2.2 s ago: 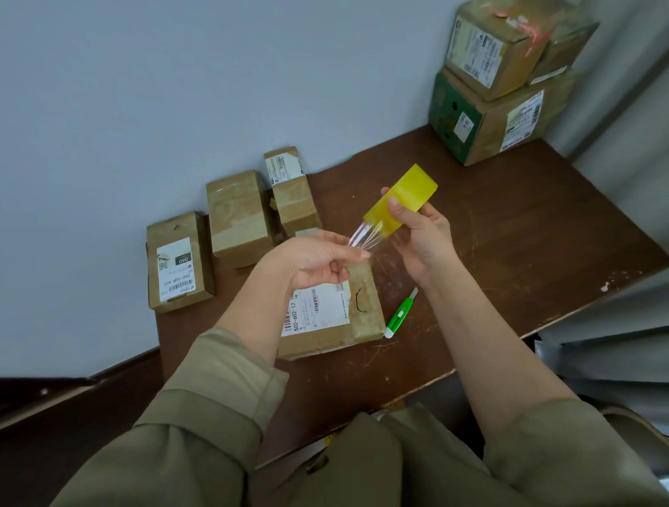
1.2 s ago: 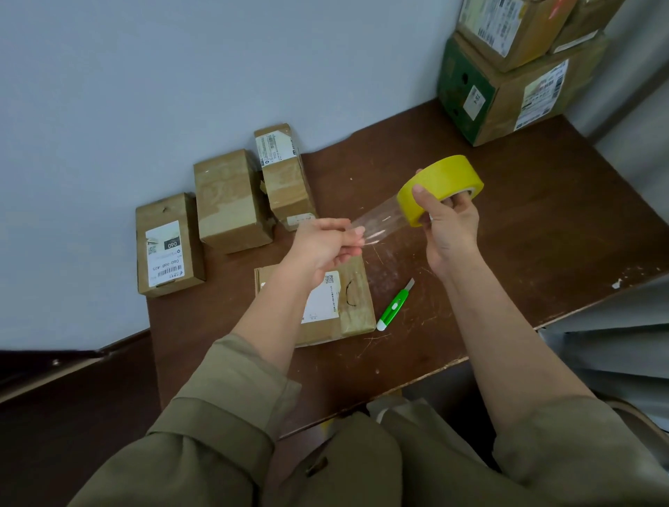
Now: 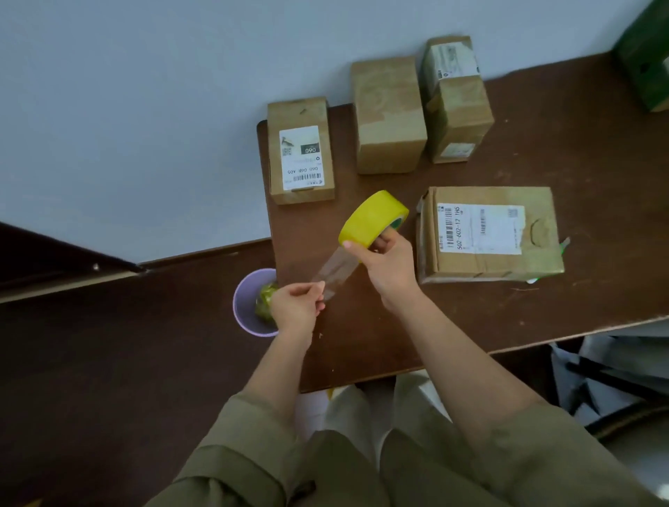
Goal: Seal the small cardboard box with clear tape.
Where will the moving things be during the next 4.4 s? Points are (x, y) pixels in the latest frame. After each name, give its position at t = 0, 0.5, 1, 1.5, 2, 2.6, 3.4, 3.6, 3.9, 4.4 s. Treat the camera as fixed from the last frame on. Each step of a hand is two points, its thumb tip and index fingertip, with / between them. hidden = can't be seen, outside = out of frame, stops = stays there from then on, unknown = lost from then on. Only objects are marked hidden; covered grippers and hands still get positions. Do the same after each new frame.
yellow roll of clear tape: (373, 220) (381, 229) (377, 223) (358, 235) stops
flat cardboard box with large white label: (489, 232) (489, 232) (489, 232) (481, 231) (480, 230) (480, 235) (476, 237) (479, 238) (505, 225) (531, 173)
left hand: (321, 287)/(322, 290) (329, 286)/(294, 288) (361, 223)/(358, 217) (470, 226)/(440, 199) (478, 226)/(441, 196) (461, 211)/(422, 198) (456, 205)/(429, 206) (454, 204)/(431, 210) (483, 172)/(457, 164) (519, 141)/(490, 184)
right hand: (346, 248)/(355, 230) (351, 257)/(359, 243) (405, 232)/(409, 217) (548, 237)/(569, 235) (522, 255)/(522, 253) (506, 210)/(553, 183) (518, 172)/(499, 196) (518, 164)/(524, 200) (562, 159)/(572, 199) (654, 165)/(603, 189)

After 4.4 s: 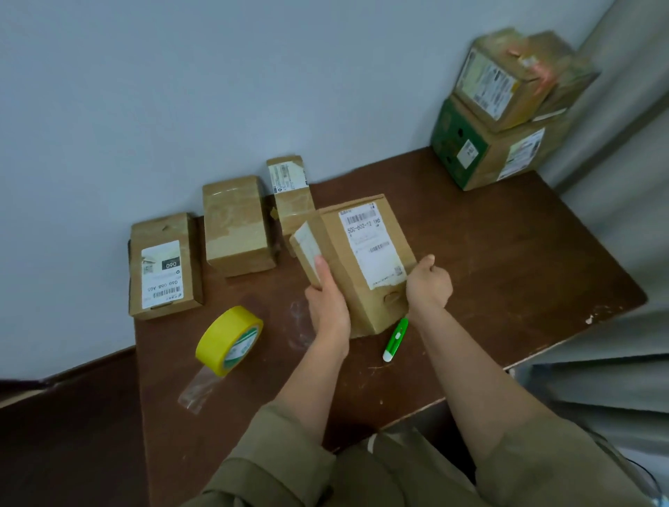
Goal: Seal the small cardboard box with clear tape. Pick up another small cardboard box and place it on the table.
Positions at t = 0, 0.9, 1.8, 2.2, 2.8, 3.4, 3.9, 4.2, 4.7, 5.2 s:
flat cardboard box with large white label: (358, 263) (353, 224) (387, 162) (435, 192) (522, 220) (526, 214) (547, 194) (550, 189) stops
left hand: (312, 255)/(322, 280) (282, 212)/(311, 238) (354, 134)/(347, 115) (418, 145)/(429, 167) (512, 205)/(520, 212) (549, 201)/(540, 201) (579, 203)/(580, 197) (528, 211)/(536, 207) (404, 229)/(413, 226) (223, 272)/(233, 258)
right hand: (436, 252)/(414, 271) (401, 218)/(375, 252) (448, 147)/(438, 174) (502, 165)/(478, 186) (588, 185)/(574, 205) (601, 205)/(589, 204) (603, 197)/(609, 183) (602, 199)/(631, 181) (459, 208)/(447, 199) (312, 248)/(300, 237)

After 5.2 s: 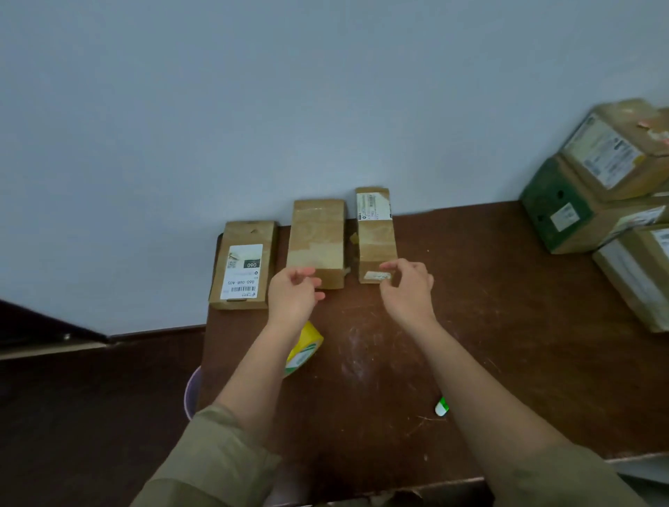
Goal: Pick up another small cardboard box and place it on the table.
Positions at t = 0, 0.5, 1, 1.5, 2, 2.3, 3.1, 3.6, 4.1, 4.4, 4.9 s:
narrow cardboard box with holes: (375, 234) (374, 224) (381, 235) (342, 302) (380, 371) (377, 357) (322, 371) (357, 360) (377, 380) (375, 379) (382, 412)
left hand: (303, 284)/(314, 273) (299, 256)/(308, 250) (306, 224)/(302, 225) (291, 270)/(290, 267) (314, 350)/(317, 339) (285, 355)/(300, 337) (238, 334)/(261, 351) (279, 362)/(280, 339) (284, 375)/(286, 351) (299, 366)/(293, 340) (313, 382)/(317, 353)
right hand: (388, 279)/(378, 266) (351, 257)/(388, 225) (392, 294)/(397, 236) (331, 394)/(377, 328) (472, 404)/(434, 403) (430, 398)/(452, 387) (492, 378)/(391, 377) (408, 412)/(440, 367) (429, 417)/(466, 385) (443, 433)/(462, 403) (464, 429)/(473, 401)

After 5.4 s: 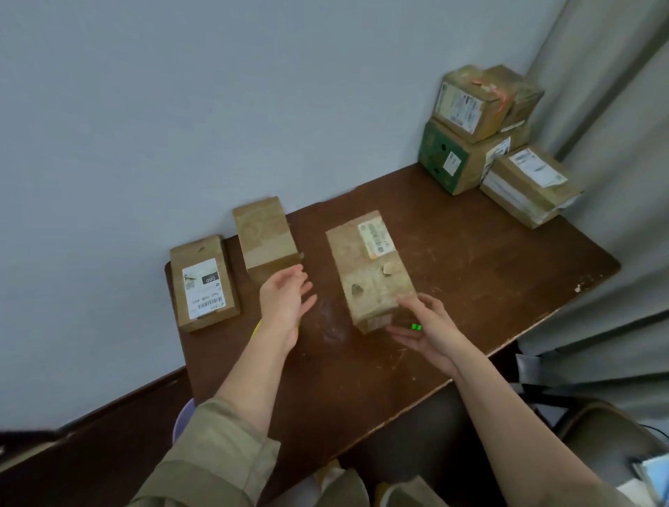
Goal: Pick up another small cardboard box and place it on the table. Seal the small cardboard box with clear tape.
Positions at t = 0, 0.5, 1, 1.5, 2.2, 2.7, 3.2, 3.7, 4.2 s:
yellow roll of clear tape: (257, 329) (257, 329) (257, 329) (257, 329) (276, 330) (263, 339) (291, 286) (397, 297) (402, 278)
narrow cardboard box with holes: (370, 270) (367, 276) (360, 281) (360, 291) (350, 303) stops
left hand: (299, 275)/(303, 268) (253, 286)/(264, 275) (243, 341)/(242, 327) (245, 349)/(243, 336) (220, 378)/(226, 363) (252, 377)/(245, 371) (249, 334)/(245, 343) (311, 328)/(311, 327) (323, 284)/(320, 261)
right hand: (394, 298)/(407, 296) (342, 294)/(358, 316) (355, 290)/(359, 275) (361, 320)/(376, 280) (256, 344)/(260, 353) (237, 364)/(237, 360) (259, 297)/(258, 293) (352, 305)/(405, 270) (361, 290)/(421, 251)

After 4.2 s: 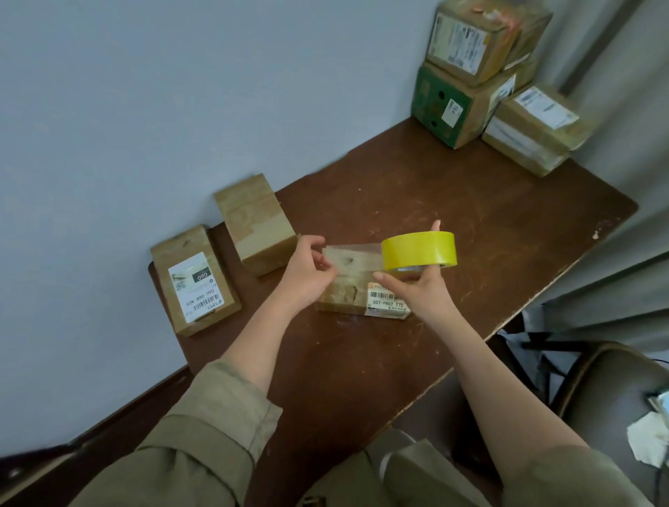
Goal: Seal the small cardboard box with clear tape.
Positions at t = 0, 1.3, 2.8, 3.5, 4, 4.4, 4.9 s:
yellow roll of clear tape: (419, 252) (413, 244) (433, 282) (436, 277) (435, 277) (434, 277) (429, 280)
narrow cardboard box with holes: (361, 282) (361, 282) (361, 282) (361, 282) (361, 282) (361, 282) (368, 294)
left hand: (334, 269)/(326, 244) (361, 294)/(338, 260) (307, 293)/(313, 302) (310, 307)/(317, 307) (309, 311)/(315, 309) (312, 315)/(320, 314) (322, 315)/(311, 301)
right hand: (378, 272)/(441, 220) (384, 253)/(424, 215) (388, 288)/(417, 262) (392, 285)/(418, 254) (393, 285)/(422, 252) (392, 287)/(427, 252) (391, 299)/(404, 278)

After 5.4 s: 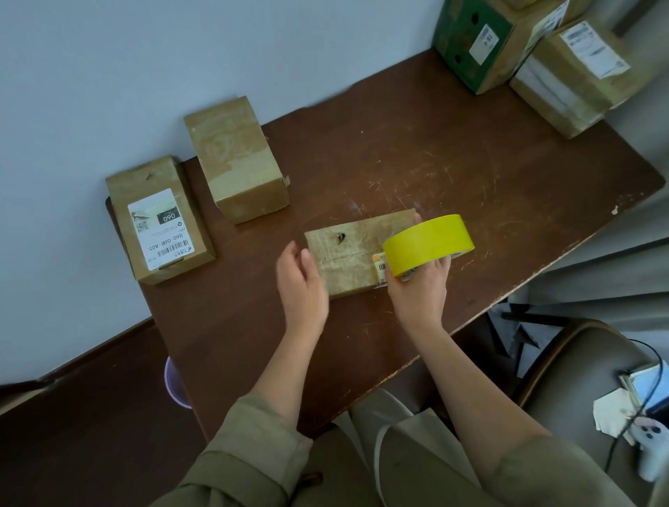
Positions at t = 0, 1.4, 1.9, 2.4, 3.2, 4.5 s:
yellow roll of clear tape: (429, 246) (427, 245) (426, 245) (427, 245) (427, 245) (471, 237)
left hand: (308, 250)/(293, 238) (374, 261)/(300, 242) (363, 260)/(308, 244) (349, 232)/(293, 234) (358, 230)/(296, 195) (340, 214)/(316, 218)
right hand: (386, 263)/(402, 249) (385, 263)/(405, 259) (387, 264)/(404, 262) (385, 265)/(403, 268) (385, 265)/(403, 267) (420, 233)/(488, 201)

